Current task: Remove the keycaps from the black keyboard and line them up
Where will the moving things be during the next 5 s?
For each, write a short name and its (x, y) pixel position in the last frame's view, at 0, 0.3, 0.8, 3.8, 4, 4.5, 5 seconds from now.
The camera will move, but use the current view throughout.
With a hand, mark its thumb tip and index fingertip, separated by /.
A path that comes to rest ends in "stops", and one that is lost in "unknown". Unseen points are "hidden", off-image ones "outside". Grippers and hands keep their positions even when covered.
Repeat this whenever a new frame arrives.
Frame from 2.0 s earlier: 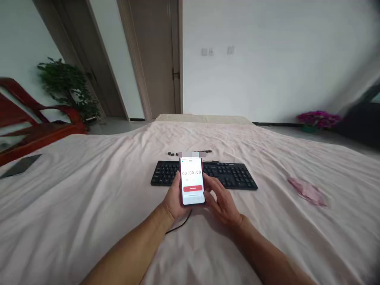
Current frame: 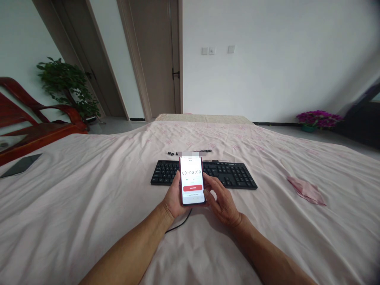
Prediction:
right hand: (206, 191)/(203, 173) (207, 191)/(203, 174) (206, 192)/(204, 174) (224, 190)/(215, 185) (244, 184)/(234, 180) (277, 174)/(272, 168) (285, 168)/(278, 165)

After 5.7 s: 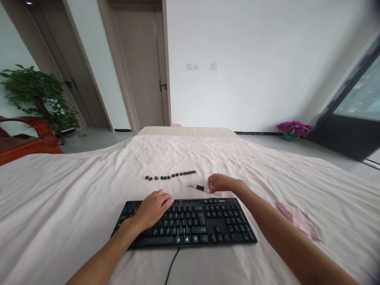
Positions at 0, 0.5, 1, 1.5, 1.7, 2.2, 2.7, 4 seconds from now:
wire keycap puller: (201, 188) (194, 182) (208, 178) (214, 187) (213, 189) (211, 192) (212, 191) (213, 190)
left hand: (172, 199)/(172, 203) (189, 190)/(189, 185) (186, 183)/(190, 184) (202, 194)/(206, 194) (205, 198)/(207, 200) (204, 202)/(204, 204) (208, 202)/(205, 203) (201, 203)/(206, 202)
right hand: (213, 192)/(212, 190) (203, 177)/(204, 178) (210, 170)/(203, 178) (212, 182)/(208, 193) (210, 185)/(207, 197) (207, 190)/(205, 202) (210, 187)/(208, 201) (210, 187)/(207, 202)

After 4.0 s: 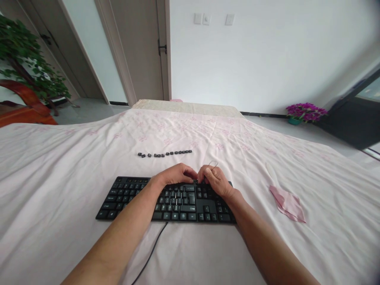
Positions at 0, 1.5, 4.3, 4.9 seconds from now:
wire keycap puller: (207, 173) (205, 174) (232, 163) (228, 164)
black keycap: hidden (197, 180) (204, 152) (204, 151)
left hand: (194, 184)/(199, 183) (198, 185)/(199, 183) (204, 150)/(204, 150) (203, 164)/(205, 165)
right hand: (204, 169)/(200, 184) (200, 174)/(199, 177) (235, 156)/(228, 162) (230, 157)/(221, 161)

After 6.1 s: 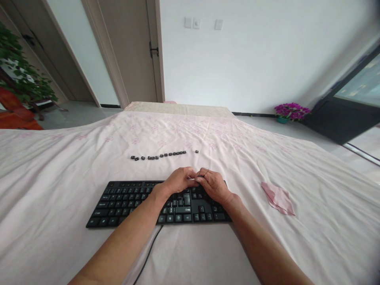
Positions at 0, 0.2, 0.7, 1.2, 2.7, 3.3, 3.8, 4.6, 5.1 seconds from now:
wire keycap puller: (203, 177) (205, 176) (208, 173) (212, 170) (228, 165) (218, 168) (210, 172) (208, 173) (209, 175)
black keycap: hidden hidden (200, 182) (202, 178) (200, 151) stops
left hand: (200, 183)/(196, 184) (200, 183)/(200, 184) (201, 184)/(201, 182) (200, 182)/(206, 173) (201, 154)/(204, 149) (200, 171)/(204, 169) (199, 180)/(203, 179) (202, 185)/(205, 183) (204, 184)/(203, 183)
right hand: (197, 178)/(196, 182) (199, 176)/(198, 181) (202, 173)/(199, 178) (208, 168)/(203, 171) (231, 159)/(223, 163) (215, 167)/(209, 172) (205, 175)/(202, 179) (204, 172)/(202, 179) (205, 176)/(202, 180)

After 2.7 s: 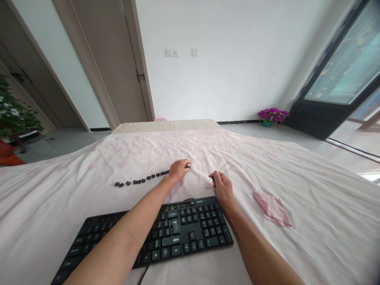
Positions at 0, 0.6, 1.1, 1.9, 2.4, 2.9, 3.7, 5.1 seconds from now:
wire keycap puller: (215, 179) (202, 185) (195, 191) (193, 191) (195, 194) (196, 198) (200, 190) (218, 178)
black keycap: hidden hidden hidden hidden hidden hidden (191, 200) (193, 165)
left hand: (189, 170)/(192, 164) (186, 190)/(190, 187) (187, 200)/(191, 198) (190, 205)/(193, 203) (192, 205)/(191, 203) (194, 204)/(196, 205) (191, 204)/(196, 192) (191, 167)/(196, 162)
right hand: (216, 172)/(210, 177) (198, 185)/(194, 191) (190, 194)/(188, 200) (189, 191)/(189, 199) (190, 195)/(189, 200) (191, 196)/(189, 201) (195, 189)/(191, 193) (218, 172)/(213, 177)

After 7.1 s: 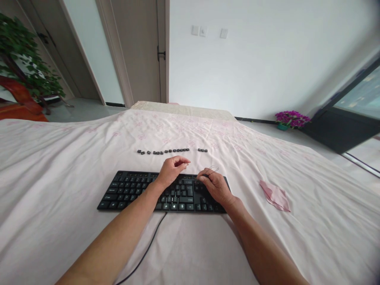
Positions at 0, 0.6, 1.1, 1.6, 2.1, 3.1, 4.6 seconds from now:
black keyboard: (170, 192) (170, 192) (175, 189) (180, 191) stops
wire keycap puller: (207, 176) (232, 171) (225, 168) (226, 159) (223, 160) (216, 162) (216, 162)
left hand: (187, 164)/(189, 162) (122, 164)/(127, 157) (117, 170)/(128, 163) (127, 154)/(131, 150) (138, 153)/(140, 147) (137, 151)/(139, 150) (140, 151)/(141, 150)
right hand: (201, 176)/(198, 179) (232, 166)/(227, 168) (228, 163)/(224, 165) (228, 161)/(225, 156) (201, 152)/(198, 152) (141, 150)/(141, 151) (149, 152)/(149, 151)

